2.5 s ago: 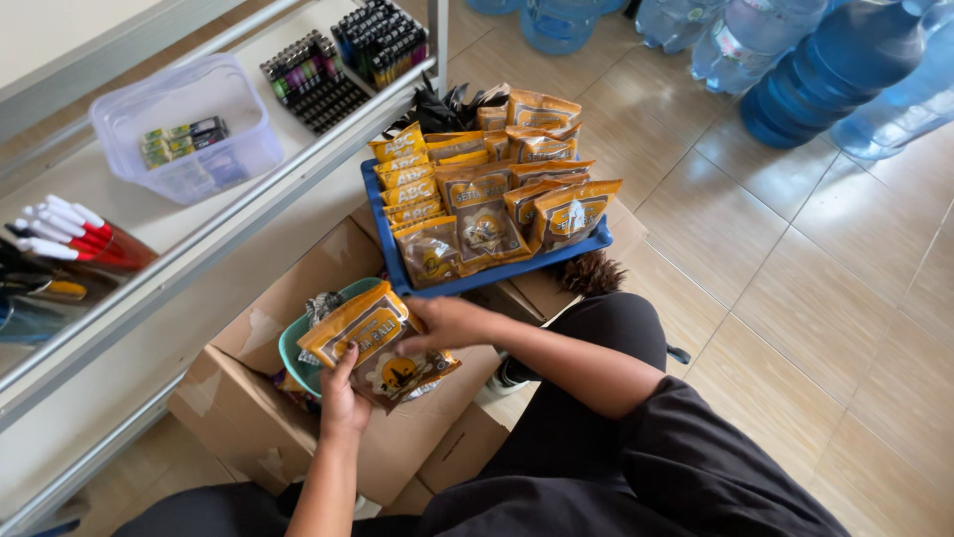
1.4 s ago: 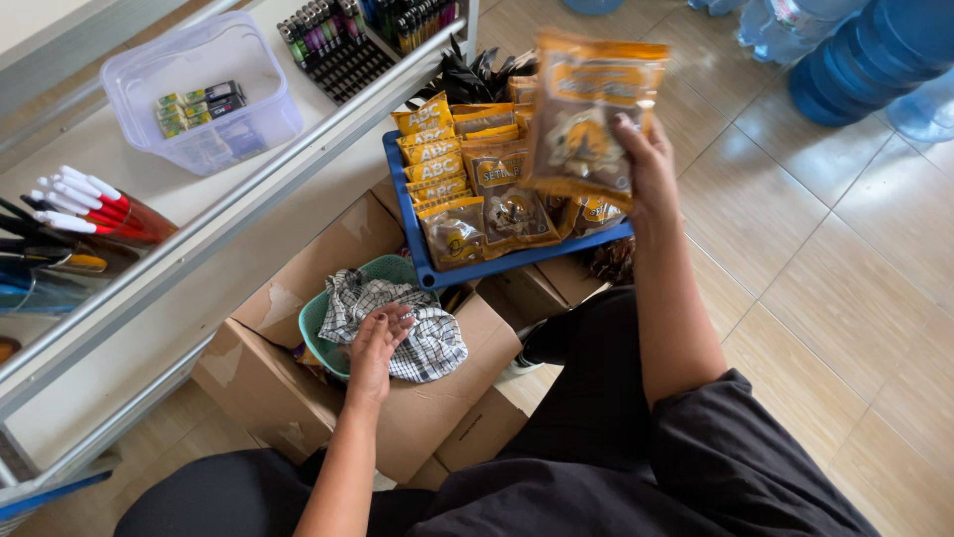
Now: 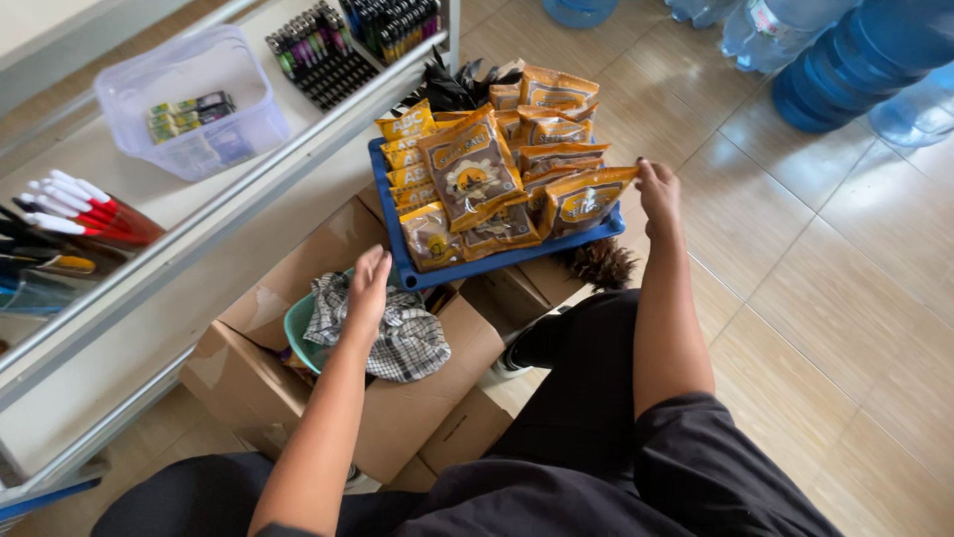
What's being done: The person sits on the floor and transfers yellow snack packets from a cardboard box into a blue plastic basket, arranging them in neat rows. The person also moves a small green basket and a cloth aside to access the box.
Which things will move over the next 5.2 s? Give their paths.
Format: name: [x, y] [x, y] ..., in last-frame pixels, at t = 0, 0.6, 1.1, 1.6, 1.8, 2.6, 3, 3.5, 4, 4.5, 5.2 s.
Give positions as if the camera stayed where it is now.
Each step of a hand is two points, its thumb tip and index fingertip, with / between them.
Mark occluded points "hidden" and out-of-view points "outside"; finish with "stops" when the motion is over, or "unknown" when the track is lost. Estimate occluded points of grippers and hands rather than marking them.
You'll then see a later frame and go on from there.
left hand: [384, 259]/[381, 248] [397, 208]/[405, 218] [392, 214]/[391, 232] [391, 216]/[395, 230] [390, 217]/[397, 233] [389, 218]/[397, 234] [388, 218]/[399, 236] [485, 211]/[455, 174] [521, 227]/[492, 182] [524, 238]/[499, 188] [453, 248]/[425, 211]
right hand: [643, 158]/[639, 159] [611, 164]/[606, 178] [684, 133]/[707, 118] [603, 150]/[627, 135] [576, 153]/[591, 126] [597, 157]/[601, 143] [588, 161]/[590, 142] [584, 161]/[588, 142] [571, 160]/[578, 140] [574, 159]/[582, 139] [611, 134]/[628, 121]

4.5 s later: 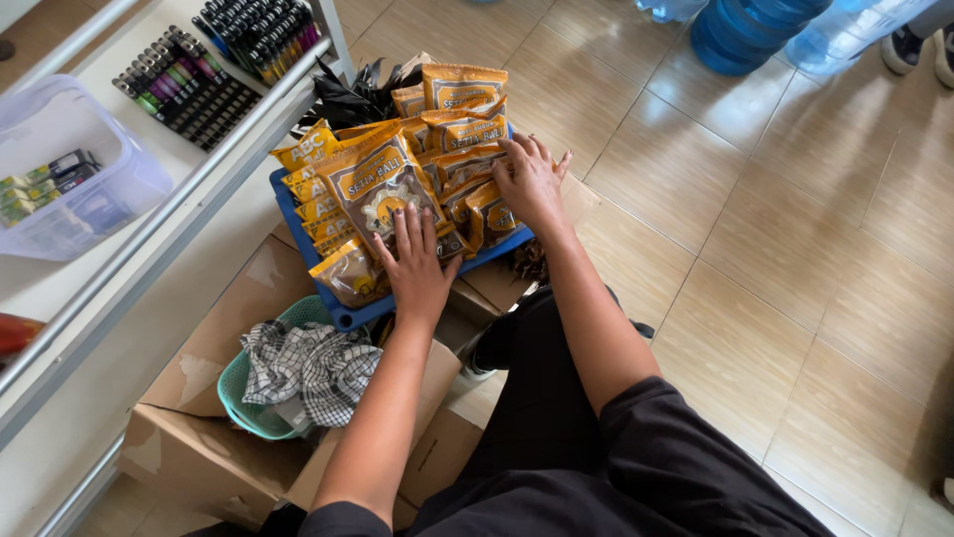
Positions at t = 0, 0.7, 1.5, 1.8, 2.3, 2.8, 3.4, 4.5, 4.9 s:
checkered cloth: [310, 370] [310, 370] [310, 370] [310, 370] [310, 370] [303, 383] [280, 329] [239, 376] [239, 376]
small green basket: [277, 376] [277, 376] [277, 376] [277, 376] [277, 376] [277, 376] [287, 380] [299, 383] [312, 379]
left hand: [462, 255]/[425, 209] [385, 285]/[345, 253] [326, 291]/[299, 279] [338, 297]/[296, 288] [339, 414]/[283, 398] [313, 422]/[295, 407] [292, 435]/[289, 433] [264, 435]/[261, 438] [253, 434]/[250, 435]
right hand: [497, 165]/[503, 142] [532, 131]/[548, 113] [528, 134]/[526, 138] [523, 134]/[546, 107] [346, 396]/[303, 369] [343, 394]/[333, 381] [335, 299]/[328, 291] [319, 393]/[309, 376] [301, 391]/[294, 369]

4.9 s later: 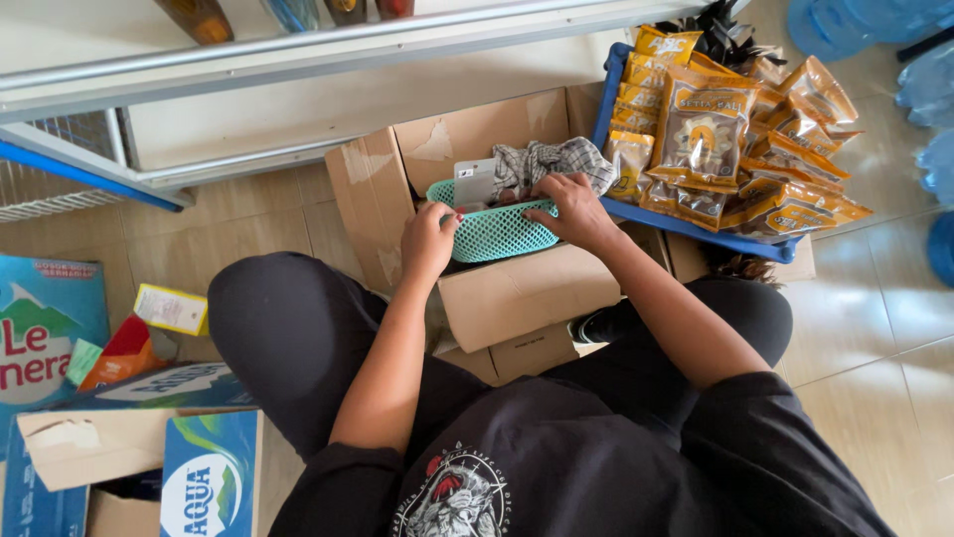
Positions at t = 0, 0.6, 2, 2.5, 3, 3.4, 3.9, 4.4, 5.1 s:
small green basket: [496, 221] [495, 215] [494, 210] [455, 227] [473, 229] [487, 231] stops
clear plastic tub of batteries: outside outside hidden [536, 162] [489, 211] [508, 155] outside outside outside
left hand: [458, 219]/[452, 218] [451, 216]/[447, 213] [449, 190]/[449, 186] [424, 194]/[434, 188] [416, 239]/[381, 209] [395, 232]/[370, 208] [389, 232]/[394, 216] [420, 227]/[429, 218] [584, 308]/[580, 249]
right hand: [528, 217]/[538, 197] [520, 213]/[532, 191] [598, 10]/[600, 17] [570, 223]/[561, 214] [528, 265]/[518, 270] [540, 213]/[536, 209] outside [586, 51]/outside [620, 295]/[639, 257]

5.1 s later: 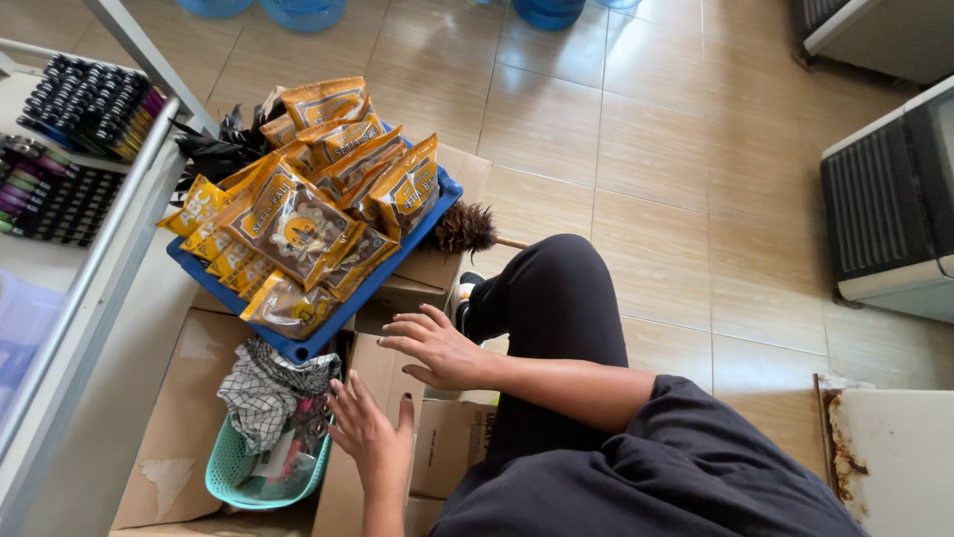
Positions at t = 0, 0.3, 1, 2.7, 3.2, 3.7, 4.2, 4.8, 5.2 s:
left hand: [408, 398]/[349, 375] [404, 400]/[347, 379] [397, 400]/[339, 382] outside outside outside outside outside outside
right hand: [406, 372]/[378, 342] [398, 380]/[371, 342] [388, 382]/[360, 347] outside outside outside outside outside outside

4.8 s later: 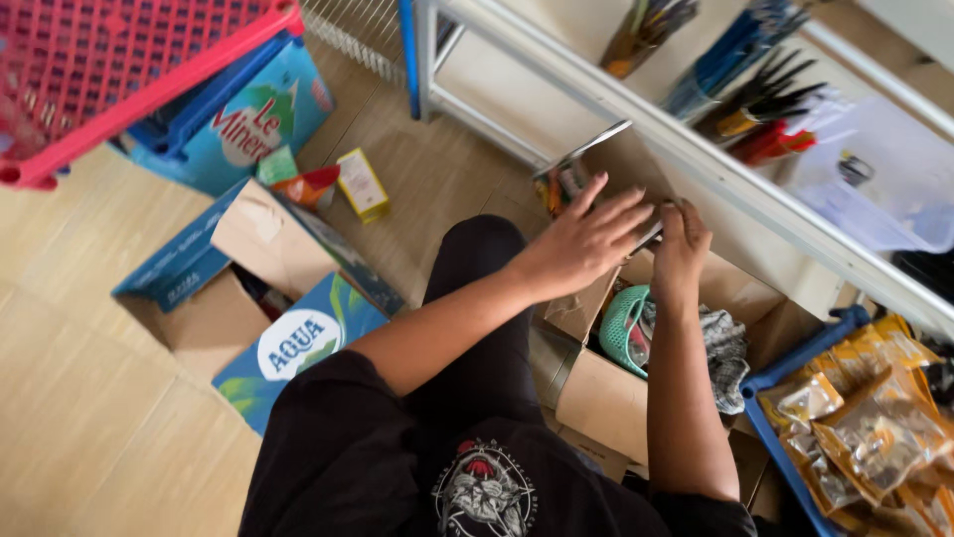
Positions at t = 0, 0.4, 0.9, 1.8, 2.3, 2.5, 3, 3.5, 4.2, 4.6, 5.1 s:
small open printed carton: [599, 182] [546, 168] [547, 170] [647, 271] [710, 335] stops
yellow carton: [362, 183] [362, 183] [366, 165] [879, 486] outside outside outside outside outside outside hidden
left hand: [619, 258]/[626, 231] [417, 163]/[355, 173] [401, 182]/[355, 195] [780, 501]/[794, 426] outside/[900, 487] outside/[911, 474] outside outside outside outside [785, 410]/[842, 366]
right hand: [668, 207]/[658, 196] [590, 184]/[583, 176] [575, 176]/[573, 169] [820, 506]/[864, 472] outside outside outside outside outside outside outside

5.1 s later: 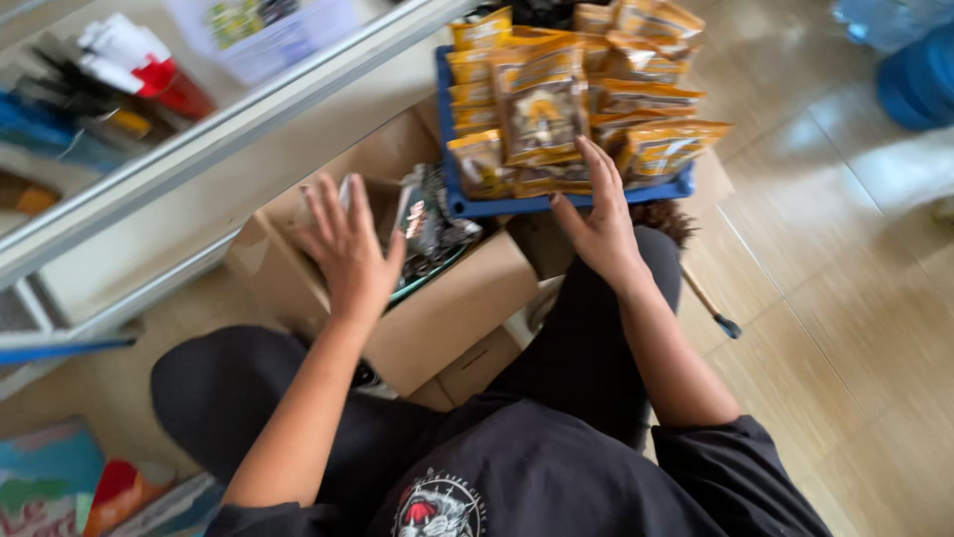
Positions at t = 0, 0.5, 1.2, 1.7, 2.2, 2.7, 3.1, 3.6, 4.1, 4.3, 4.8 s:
checkered cloth: [440, 221] [440, 221] [440, 221] [391, 217] [298, 141] [313, 175] stops
small green basket: [420, 268] [420, 268] [420, 268] [420, 268] [420, 268] [420, 268] [388, 238] [332, 223] [399, 91] [445, 49] [440, 48]
small open printed carton: [385, 213] [385, 213] [259, 218] [246, 225] [235, 233] [230, 239] [224, 243] [196, 244] [221, 237] [256, 223] [263, 222]
left hand: [401, 228]/[357, 177] [333, 261]/[295, 237] [258, 252]/[230, 244] [237, 269]/[205, 260] [237, 268]/[205, 268] [237, 269]/[210, 274] [235, 275]/[207, 277] [213, 279]/[184, 281] [237, 272]/[204, 266] [256, 267]/[221, 253] [254, 264]/[220, 249]
right hand: [556, 199]/[581, 138] [380, 256]/[382, 184] [278, 276]/[247, 212] [388, 248]/[371, 208] [367, 139]/[364, 134] [340, 270]/[352, 256] [347, 288]/[347, 275] [330, 306]/[325, 289] [412, 181]/[407, 170] [422, 131]/[419, 117] [395, 138]/[395, 126]

